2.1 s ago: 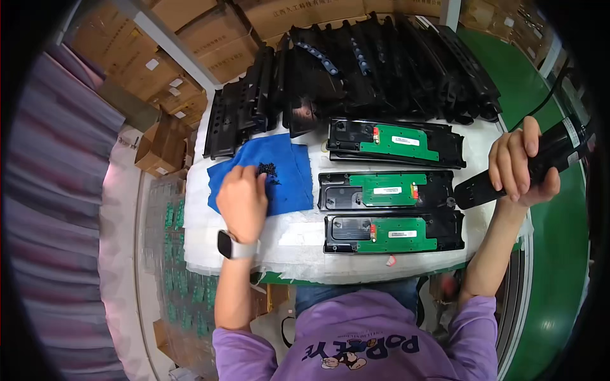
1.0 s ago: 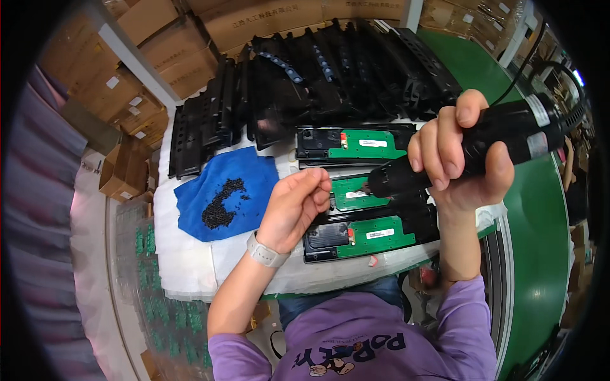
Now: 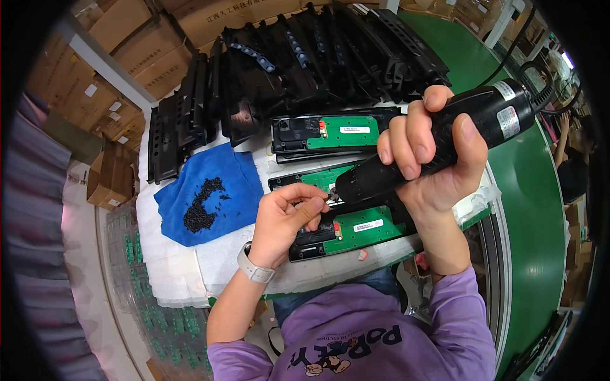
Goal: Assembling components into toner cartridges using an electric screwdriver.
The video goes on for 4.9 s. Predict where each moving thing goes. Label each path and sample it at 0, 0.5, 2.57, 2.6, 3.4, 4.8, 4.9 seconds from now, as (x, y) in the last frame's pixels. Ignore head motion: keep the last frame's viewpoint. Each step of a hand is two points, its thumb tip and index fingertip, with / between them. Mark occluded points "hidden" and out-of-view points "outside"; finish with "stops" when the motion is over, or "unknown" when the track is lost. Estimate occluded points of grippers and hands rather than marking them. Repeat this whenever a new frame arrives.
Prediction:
black electric screwdriver: (438, 141) (436, 120) (415, 123) (412, 121) (354, 126) (417, 136) (417, 136)
left hand: (323, 201)/(325, 195) (294, 178)/(304, 185) (304, 191)/(309, 189) (300, 186)/(306, 185) (278, 176)/(294, 178) (304, 195)/(311, 185) (304, 195)/(312, 187)
right hand: (472, 116)/(430, 96) (432, 101)/(406, 96) (416, 94)/(387, 92) (402, 96)/(374, 94) (302, 158)/(316, 149) (451, 95)/(422, 89) (450, 96)/(421, 91)

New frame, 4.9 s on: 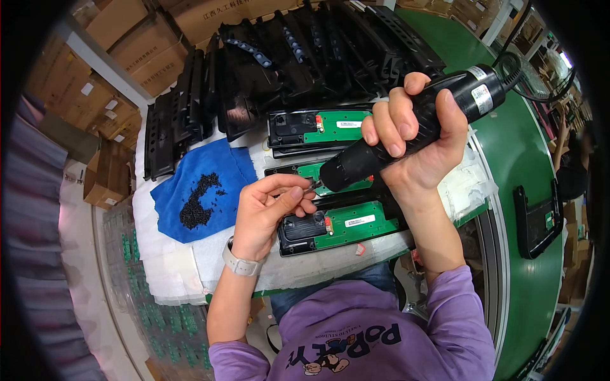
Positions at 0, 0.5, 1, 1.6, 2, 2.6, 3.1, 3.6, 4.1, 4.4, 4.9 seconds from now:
black electric screwdriver: (415, 129) (411, 124) (371, 92) (341, 94) (410, 109) (411, 129) (416, 133) (441, 92) (429, 89) (419, 85) (431, 151)
left hand: (301, 189)/(309, 181) (304, 195)/(307, 185) (254, 169)/(264, 162) (270, 170)/(274, 173) (295, 182)/(296, 193) (307, 194)/(306, 198) (305, 192)/(303, 197) (260, 174)/(262, 164) (275, 175)/(278, 168) (287, 180)/(295, 170) (290, 174)/(316, 163)
right hand: (447, 90)/(418, 84) (440, 87)/(410, 84) (330, 97)/(328, 92) (294, 124)/(313, 129) (425, 77)/(378, 73) (445, 95)/(409, 86) (452, 102)/(417, 89) (417, 86)/(407, 82) (400, 83)/(400, 86) (384, 89)/(389, 93) (481, 156)/(428, 116)

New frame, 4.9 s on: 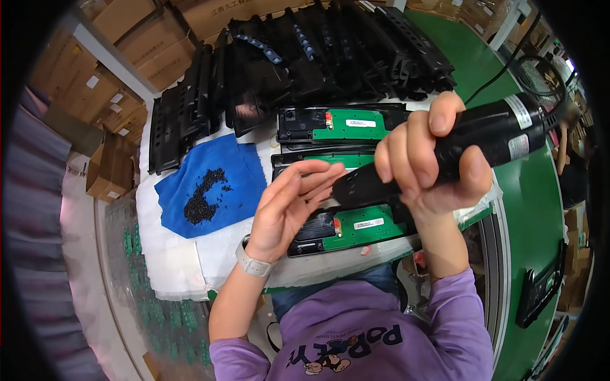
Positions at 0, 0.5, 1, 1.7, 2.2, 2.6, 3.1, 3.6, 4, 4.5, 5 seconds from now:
black electric screwdriver: (442, 152) (425, 157) (447, 150) (449, 133) (435, 111) (422, 109) (439, 120) (444, 153) (439, 145) (337, 84) (303, 81)
left hand: (298, 172)/(325, 162) (311, 186)/(327, 178) (317, 193)/(320, 187) (320, 188)/(320, 173) (279, 173)/(286, 169) (283, 174)/(295, 180) (305, 182)/(305, 177) (318, 192)/(314, 197) (316, 199)/(314, 200) (243, 167)/(248, 158) (232, 168)/(246, 167)
right hand: (490, 160)/(440, 118) (463, 153)/(425, 122) (492, 141)/(458, 113) (474, 111)/(440, 97) (395, 112)/(394, 118) (378, 121)/(384, 119) (395, 130)/(390, 115) (484, 133)/(453, 110) (473, 122)/(442, 108) (290, 95)/(295, 94) (268, 100)/(282, 105)

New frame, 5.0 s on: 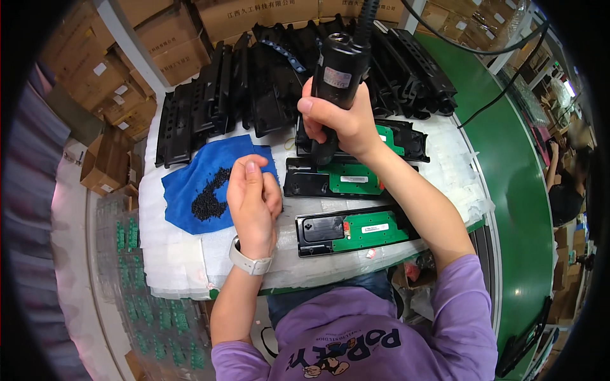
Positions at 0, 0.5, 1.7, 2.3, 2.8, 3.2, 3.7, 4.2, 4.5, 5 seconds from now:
black electric screwdriver: (335, 90) (418, 110) (431, 153) (432, 158) (418, 167) (414, 178) (426, 173) (436, 167) (447, 164) (439, 162)
left hand: (255, 165)/(268, 166) (297, 172)/(293, 171) (329, 196)/(326, 196) (333, 201)/(333, 202) (307, 175)/(325, 181) (320, 182)/(334, 188) (309, 174)/(341, 177) (325, 182)/(341, 184) (340, 202)/(343, 200) (349, 214)/(345, 211)
right hand: (303, 104)/(313, 111) (421, 89)/(382, 81) (479, 124)/(452, 106) (485, 136)/(447, 114) (381, 210)/(376, 174) (354, 227)/(367, 205) (482, 170)/(443, 146) (492, 161)/(459, 132) (502, 160)/(473, 134) (477, 148)/(449, 130)

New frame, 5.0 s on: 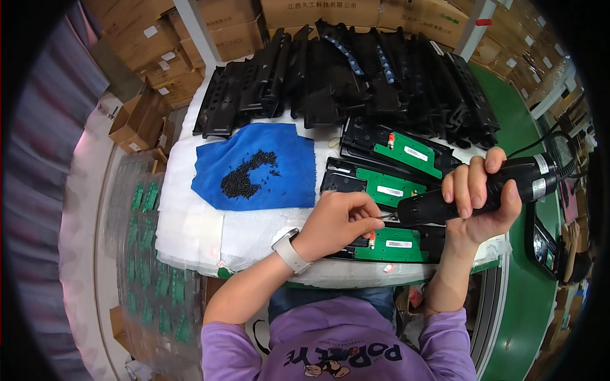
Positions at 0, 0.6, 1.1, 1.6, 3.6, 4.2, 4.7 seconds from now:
black electric screwdriver: (478, 190) (474, 184) (474, 185) hidden (476, 193) (495, 203) (489, 201)
left hand: (379, 224)/(376, 220) (382, 224)/(381, 223) (215, 207)/(214, 195) (215, 170)/(212, 162) (375, 199)/(378, 199) (370, 212)/(373, 209) (371, 220)/(373, 218)
right hand: (515, 186)/(493, 163) (512, 164)/(489, 151) (515, 163)/(492, 149) unknown

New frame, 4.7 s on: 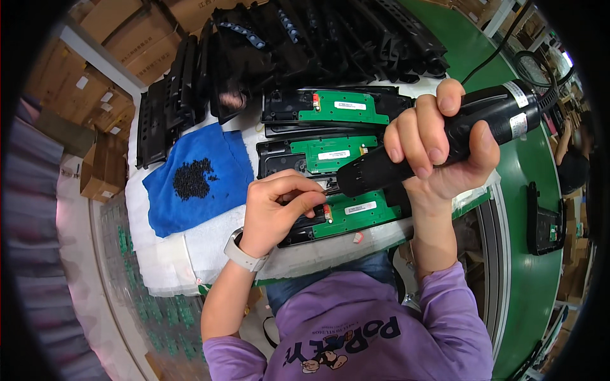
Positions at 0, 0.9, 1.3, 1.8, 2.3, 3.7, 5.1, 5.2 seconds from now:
black electric screwdriver: (440, 139) (422, 155) (416, 209) (436, 154) (439, 152) (430, 273) (446, 187) (448, 189)
left hand: (317, 195)/(320, 192) (316, 190)/(321, 185) (327, 195)/(328, 190) (325, 194)/(332, 192) (325, 198)/(331, 192) (324, 187)/(327, 194) (330, 214)/(334, 202) (332, 218)/(337, 203)
right hand: (492, 129)/(453, 103) (383, 216)/(361, 167) (352, 279)/(361, 233) (508, 149)/(460, 118) (505, 144)/(464, 113) (385, 318)/(390, 275) (510, 180)/(477, 150) (513, 181)/(481, 151)

